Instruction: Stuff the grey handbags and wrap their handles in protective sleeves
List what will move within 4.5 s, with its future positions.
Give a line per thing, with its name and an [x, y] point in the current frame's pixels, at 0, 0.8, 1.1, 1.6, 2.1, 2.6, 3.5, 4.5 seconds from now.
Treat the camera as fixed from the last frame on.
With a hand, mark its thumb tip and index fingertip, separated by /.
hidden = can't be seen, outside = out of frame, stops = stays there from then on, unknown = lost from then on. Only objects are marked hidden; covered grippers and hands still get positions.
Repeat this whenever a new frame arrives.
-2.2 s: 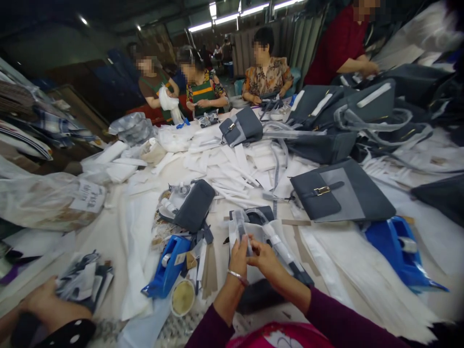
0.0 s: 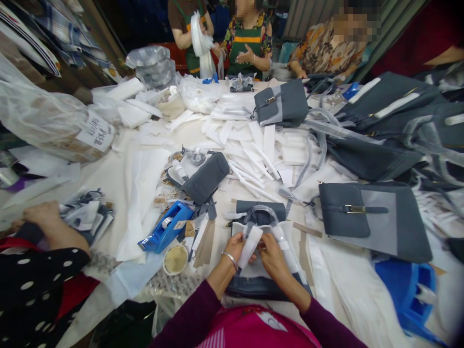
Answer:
grey handbag: [264, 261] [258, 258] [264, 259] [272, 263] [266, 267] [258, 267] [257, 267] [265, 279]
white handle sleeve: [250, 246] [247, 242] [250, 241] [251, 241] [246, 244] [241, 243] [242, 242] [238, 255]
brown cardboard strip: [305, 256] [305, 256] [305, 256] [305, 256] [317, 243] [255, 255] hidden hidden
left hand: [254, 237]/[253, 234] [251, 246]/[249, 241] [257, 247]/[252, 243] [256, 248]/[251, 245] [249, 250]/[244, 247] [242, 248]/[238, 243] [243, 247]/[242, 245] [242, 247]/[241, 253]
right hand: [260, 249]/[254, 241] [251, 233]/[252, 234] [254, 231]/[253, 230] [315, 273]/[314, 269] [323, 258]/[322, 253] [256, 257]/[254, 256] [246, 246]/[248, 252] [240, 242]/[239, 248]

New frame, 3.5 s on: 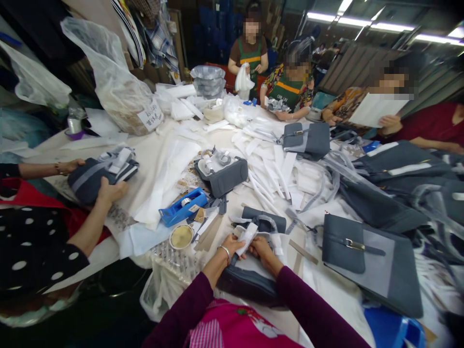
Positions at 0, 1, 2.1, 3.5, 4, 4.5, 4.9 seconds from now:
grey handbag: [255, 263] [261, 271] [264, 270] hidden hidden [265, 264] [262, 267]
white handle sleeve: [246, 238] [241, 246] [239, 246] hidden hidden [257, 239] [252, 238]
right hand: [248, 243]/[250, 248] [247, 236]/[244, 241] [241, 237]/[241, 241] outside outside outside [257, 249]/[259, 254]

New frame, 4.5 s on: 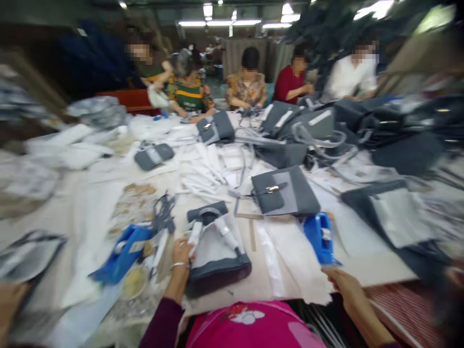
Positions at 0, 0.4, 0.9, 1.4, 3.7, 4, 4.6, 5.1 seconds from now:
grey handbag: [218, 251] [213, 257] [215, 254] [217, 254] [213, 259] [217, 267] [216, 267] [218, 264]
right hand: [319, 268]/[321, 275] [187, 248]/[192, 250] [193, 245]/[196, 247] [201, 244]/[201, 240] [206, 263]/[196, 264] [235, 243]/[237, 230] [224, 235]/[226, 232] [221, 227]/[225, 228]

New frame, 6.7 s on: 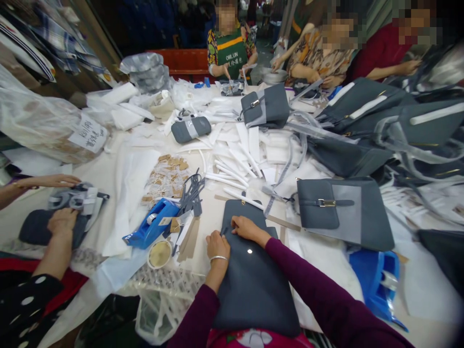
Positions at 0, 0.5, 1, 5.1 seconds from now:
grey handbag: [252, 271] [254, 270] [253, 266] [284, 228]
left hand: [222, 237]/[221, 236] [247, 243]/[241, 228] [243, 240]/[240, 228] unknown
right hand: [234, 233]/[232, 229] [244, 225]/[237, 221] [252, 233]/[246, 231] outside

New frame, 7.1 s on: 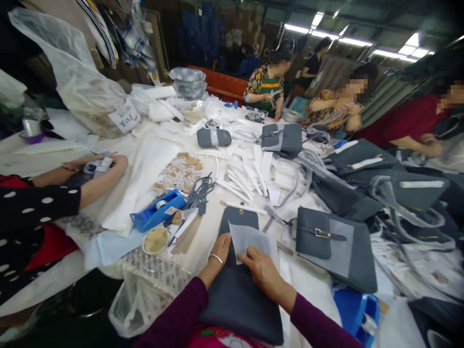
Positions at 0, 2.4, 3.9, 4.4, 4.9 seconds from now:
left hand: [229, 235]/[233, 234] [250, 218]/[249, 215] [240, 238]/[235, 231] stops

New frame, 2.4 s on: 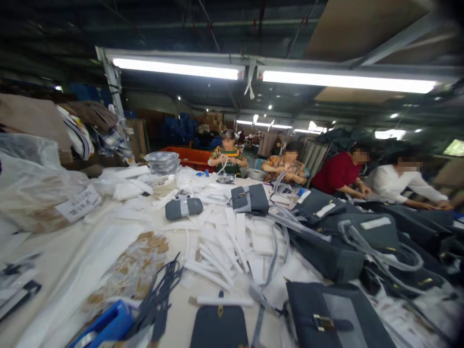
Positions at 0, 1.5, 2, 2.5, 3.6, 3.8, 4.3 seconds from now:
thin white foam strip: [187, 244] [187, 244] [187, 245] [185, 238] [190, 227] stops
left hand: [230, 327]/[229, 318] outside outside outside outside outside outside

